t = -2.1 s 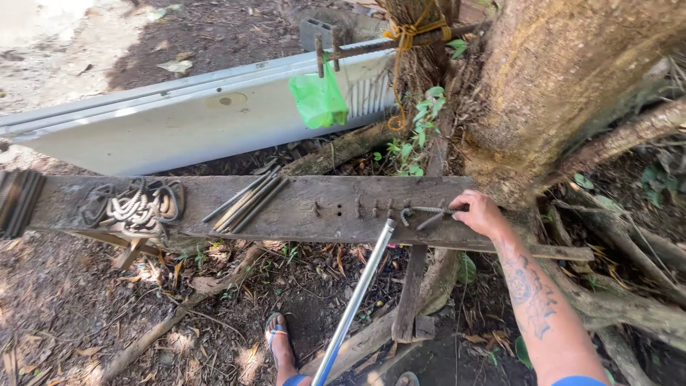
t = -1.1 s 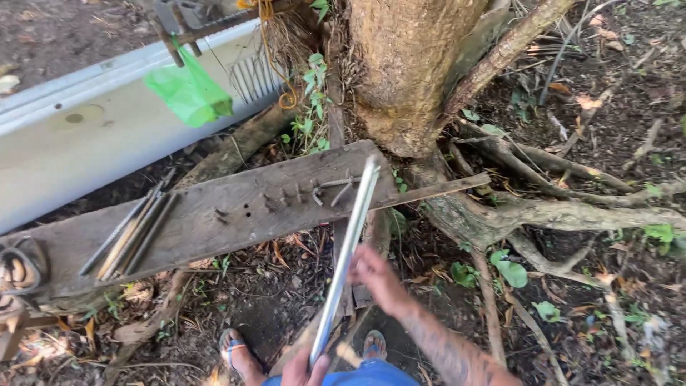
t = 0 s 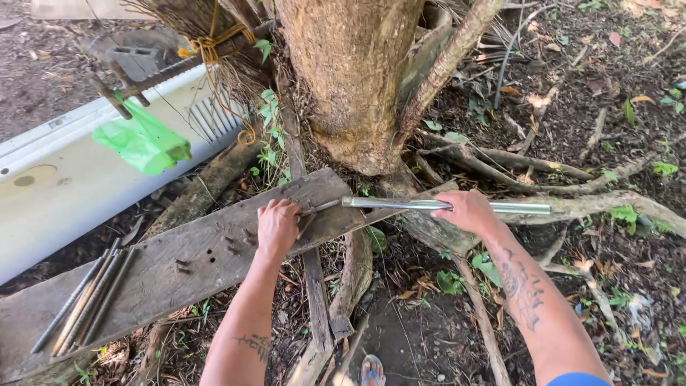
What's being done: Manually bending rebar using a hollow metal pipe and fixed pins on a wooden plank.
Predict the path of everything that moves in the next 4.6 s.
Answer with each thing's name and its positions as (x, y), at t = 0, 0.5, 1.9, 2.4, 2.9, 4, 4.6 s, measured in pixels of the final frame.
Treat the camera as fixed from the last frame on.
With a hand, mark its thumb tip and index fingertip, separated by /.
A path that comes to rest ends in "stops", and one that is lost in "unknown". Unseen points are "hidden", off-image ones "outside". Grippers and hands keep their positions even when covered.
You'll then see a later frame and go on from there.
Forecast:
hollow silver metal pipe: (446, 206) (430, 176) (410, 189) (410, 196) (418, 199) (397, 246) (404, 267)
hooked rebar piece: (313, 210) (307, 211) (294, 206) (294, 222) (288, 214) (294, 208) (289, 212)
left hand: (295, 218)/(297, 212) (295, 216)/(296, 212) (227, 230)/(229, 225) (277, 253)/(268, 266) (278, 233)/(262, 243) (282, 230)/(267, 243) (278, 237)/(263, 252)
right hand: (433, 215)/(437, 202) (430, 184)/(422, 176) (448, 188)/(453, 186) (456, 192)/(462, 190) (463, 207)/(472, 208) (448, 290)/(453, 284) (457, 314)/(463, 313)

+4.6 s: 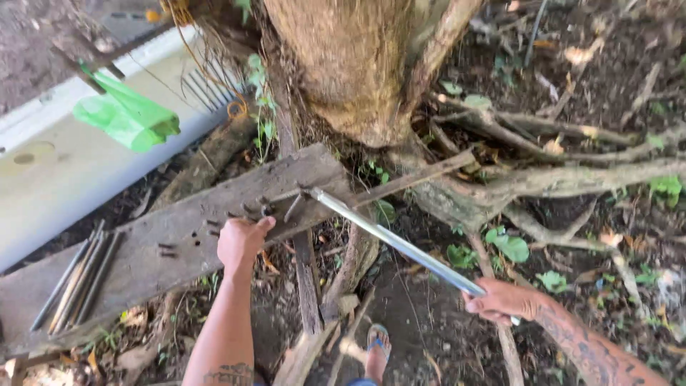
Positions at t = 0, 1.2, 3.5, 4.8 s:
hollow silver metal pipe: (413, 253) (409, 241) hidden (277, 308)
hooked rebar piece: (284, 196) (284, 196) hidden (266, 205)
right hand: (470, 306)/(477, 305) (463, 295)/(465, 289) unknown

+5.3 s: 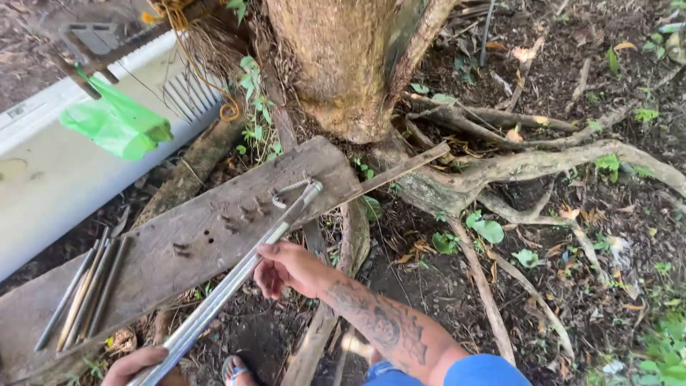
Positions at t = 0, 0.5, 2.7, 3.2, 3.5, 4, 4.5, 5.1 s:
hollow silver metal pipe: (228, 287) (295, 294) hidden hidden hidden (286, 293) (294, 288) (293, 272)
right hand: (266, 246)/(265, 270) (291, 276)/(294, 285) (326, 218)/(323, 227) (320, 171)/(316, 173) (323, 169)/(321, 173) stops

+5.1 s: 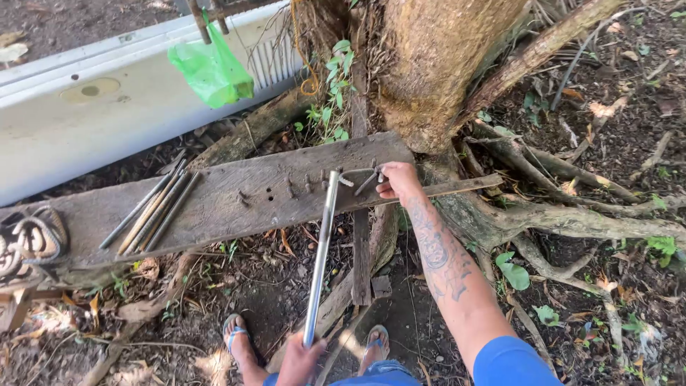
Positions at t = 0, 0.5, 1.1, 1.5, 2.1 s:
hollow silver metal pipe: (320, 261) (313, 258) (313, 270) (322, 272) (316, 282)
hooked rebar piece: (359, 170) (369, 180) (376, 171) (401, 150) (393, 137)
left hand: (325, 347)/(320, 349) (304, 329)/(298, 333) (309, 345)/(301, 351) (316, 351)/(308, 357) (312, 364)/(308, 358)
right hand: (385, 170)/(379, 170) (341, 205)/(349, 193) (380, 169)/(378, 171) (423, 143)/(415, 144) (399, 161)/(411, 141)

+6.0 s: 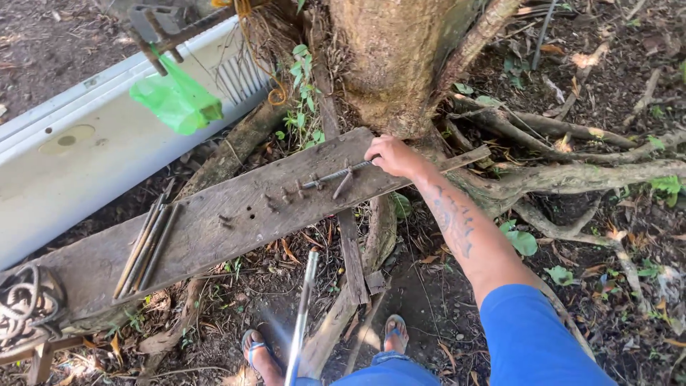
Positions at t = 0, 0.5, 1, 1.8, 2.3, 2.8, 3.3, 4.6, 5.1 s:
hollow silver metal pipe: hidden hidden (342, 279) (468, 237) (491, 198) (470, 148) (449, 139) (465, 210) (457, 221)
right hand: (374, 163)/(368, 160) (373, 169)/(366, 163) (349, 283)/(338, 280) (472, 270)/(468, 272) (460, 201)/(465, 192) (456, 159)/(450, 147) (444, 145)/(434, 142) (525, 238)/(534, 243) (506, 260)/(521, 263)

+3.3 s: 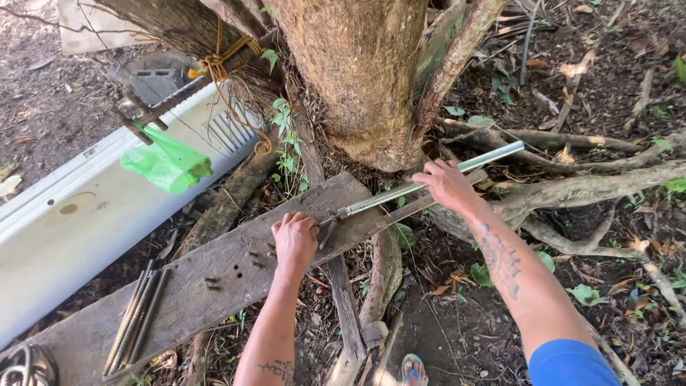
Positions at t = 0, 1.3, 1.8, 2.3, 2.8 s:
hollow silver metal pipe: (431, 179) (454, 252) (448, 264) (444, 264) (440, 268)
right hand: (426, 185)/(416, 183) (520, 279)/(530, 284) (504, 304)/(521, 305) (502, 306)/(516, 305) (497, 315)/(502, 297)

